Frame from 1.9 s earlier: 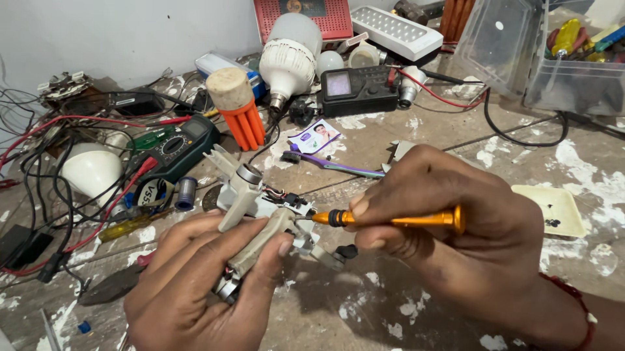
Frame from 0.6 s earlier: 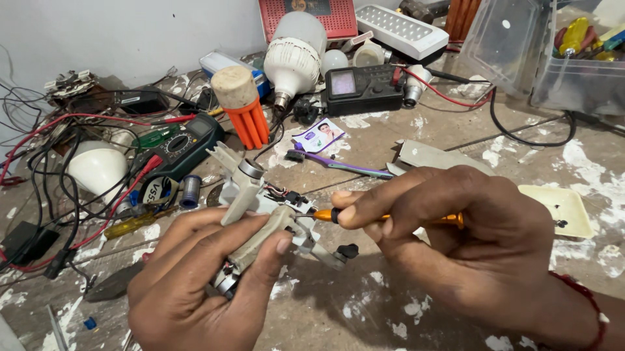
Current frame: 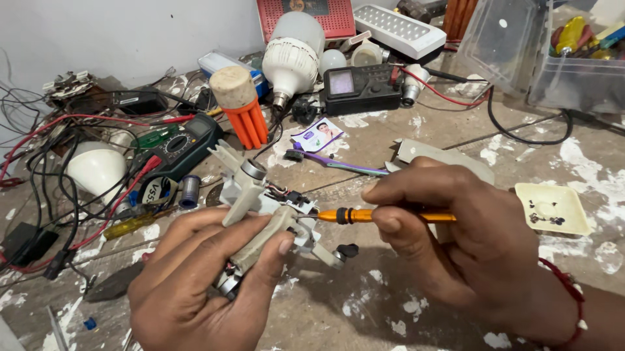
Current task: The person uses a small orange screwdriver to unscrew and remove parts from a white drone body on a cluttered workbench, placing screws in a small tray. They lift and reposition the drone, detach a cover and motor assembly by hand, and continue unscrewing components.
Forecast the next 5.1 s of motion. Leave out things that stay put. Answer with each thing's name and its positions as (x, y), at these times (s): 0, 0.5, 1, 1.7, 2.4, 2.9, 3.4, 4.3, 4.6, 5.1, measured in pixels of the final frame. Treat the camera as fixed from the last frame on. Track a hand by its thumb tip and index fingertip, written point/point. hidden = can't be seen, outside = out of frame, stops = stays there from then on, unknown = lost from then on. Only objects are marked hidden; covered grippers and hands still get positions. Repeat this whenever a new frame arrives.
white folding drone body: (271, 218) (272, 219) (267, 218) (266, 220) (261, 219) (255, 212) (261, 211) stops
small orange screwdriver: (374, 215) (376, 227) (372, 229) (366, 230) (371, 224) (356, 212) (359, 215) (338, 219) (331, 221) (325, 222)
left hand: (285, 237)/(261, 214) (284, 240)/(262, 214) (280, 237)/(257, 214) (279, 239)/(259, 215) (273, 238)/(252, 215) (262, 230)/(241, 205) (266, 227)/(247, 202) (271, 232)/(251, 205) stops
right hand: (384, 214)/(385, 186) (379, 228)/(382, 190) (367, 242)/(374, 199) (370, 243)/(366, 201) (354, 232)/(356, 163) (343, 219)/(338, 181) (352, 221)/(339, 179) (363, 243)/(327, 217) (367, 270)/(330, 237) (347, 254)/(325, 191)

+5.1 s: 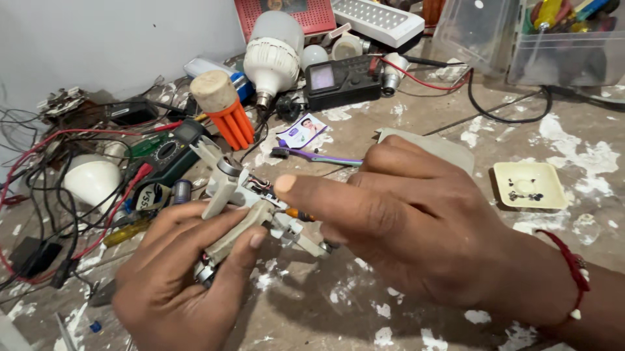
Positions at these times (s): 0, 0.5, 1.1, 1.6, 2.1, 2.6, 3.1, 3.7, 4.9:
small orange screwdriver: (301, 214) (312, 214) (326, 214) (334, 216) (339, 209) (335, 219) (338, 216) (342, 212) (317, 202)
left hand: (256, 230)/(236, 206) (254, 230)/(234, 203) (263, 231)/(241, 206) (259, 228)/(240, 202) (258, 227)/(239, 203) (261, 229)/(240, 202) (260, 229)/(237, 204) (265, 231)/(244, 206) (247, 221)/(225, 198)
right hand: (328, 244)/(293, 185) (337, 242)/(273, 207) (334, 216)/(306, 141) (342, 232)/(303, 158) (335, 257)/(315, 128) (345, 224)/(306, 187) (331, 234)/(293, 187) (336, 251)/(300, 179) (320, 203)/(307, 158)

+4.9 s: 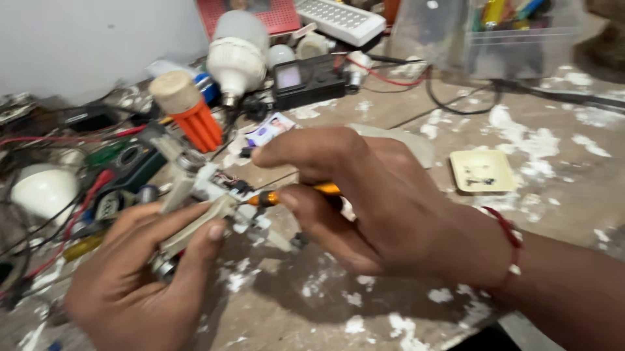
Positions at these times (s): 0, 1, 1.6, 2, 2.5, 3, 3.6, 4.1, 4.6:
white folding drone body: (214, 205) (213, 206) (227, 203) (226, 203) (225, 203) (224, 202) (222, 200) (226, 201) (228, 202)
small orange screwdriver: (283, 196) (279, 172) (291, 172) (286, 187) (290, 177) (293, 176) stops
left hand: (218, 223)/(193, 200) (214, 220)/(191, 200) (233, 217)/(212, 198) (234, 216)/(212, 199) (233, 220)/(210, 202) (232, 218)/(212, 199) (231, 218)/(210, 198) (233, 220)/(213, 201) (236, 221)/(213, 201)
right hand: (287, 197)/(269, 152) (280, 188)/(268, 114) (312, 177)/(342, 122) (320, 195)/(331, 158) (317, 183)/(302, 125) (323, 180)/(309, 138) (309, 198)/(295, 150) (319, 176)/(301, 119) (328, 175)/(310, 136)

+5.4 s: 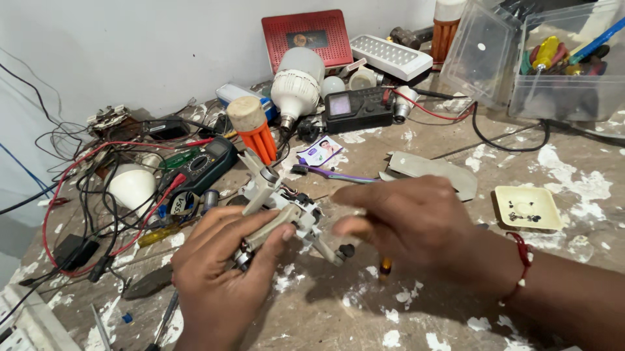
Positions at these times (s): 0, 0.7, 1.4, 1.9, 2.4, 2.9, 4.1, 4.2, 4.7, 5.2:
white folding drone body: (283, 212) (281, 211) (278, 214) (276, 213) (275, 214) (274, 214) (275, 214) (275, 214) (274, 213) (269, 213)
small orange screwdriver: (386, 261) (372, 227) (359, 191) (355, 202) (352, 205) (352, 206) (347, 216) stops
left hand: (288, 231)/(273, 211) (287, 230)/(269, 210) (285, 230)/(265, 214) (285, 230)/(264, 213) (282, 230)/(264, 212) (281, 231)/(262, 211) (282, 231)/(264, 212) (282, 231)/(265, 212) (281, 230)/(263, 212) (274, 230)/(257, 211)
right hand: (343, 235)/(346, 199) (342, 226)/(321, 195) (364, 201)/(362, 184) (364, 210)/(357, 196) (357, 215)/(356, 199) (357, 216)/(341, 191) (348, 237)/(346, 205) (345, 229)/(343, 203) (347, 237)/(336, 191) (338, 232)/(332, 195)

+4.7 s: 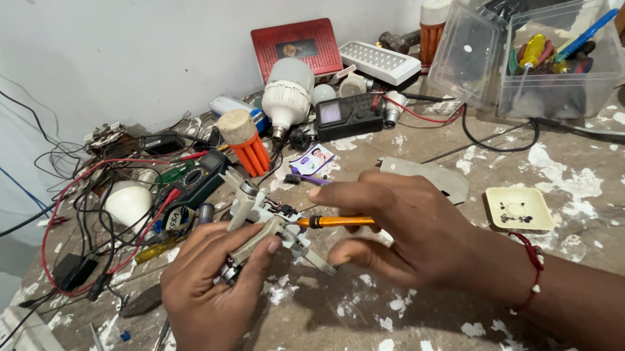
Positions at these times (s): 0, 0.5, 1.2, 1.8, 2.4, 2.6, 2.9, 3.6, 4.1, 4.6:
small orange screwdriver: (338, 221) (336, 222) (334, 219) (324, 221) (331, 219) (333, 217) (334, 218) (337, 217) (336, 217) (329, 215)
right hand: (339, 246)/(324, 202) (329, 242)/(319, 206) (336, 231)/(320, 190) (336, 226)/(319, 194) (342, 230)/(315, 189) (342, 234)/(318, 187) (345, 225)/(319, 187) (341, 229)/(337, 184) (340, 235)/(341, 188) (338, 224)/(334, 181)

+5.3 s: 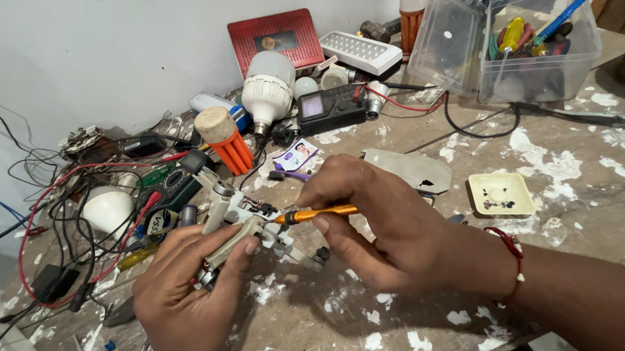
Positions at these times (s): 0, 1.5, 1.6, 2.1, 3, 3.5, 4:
right hand: (324, 222)/(306, 190) (325, 206)/(312, 172) (328, 215)/(312, 180) (325, 205)/(315, 157) (336, 223)/(313, 187) (336, 222)/(310, 178) (325, 225)/(308, 177)

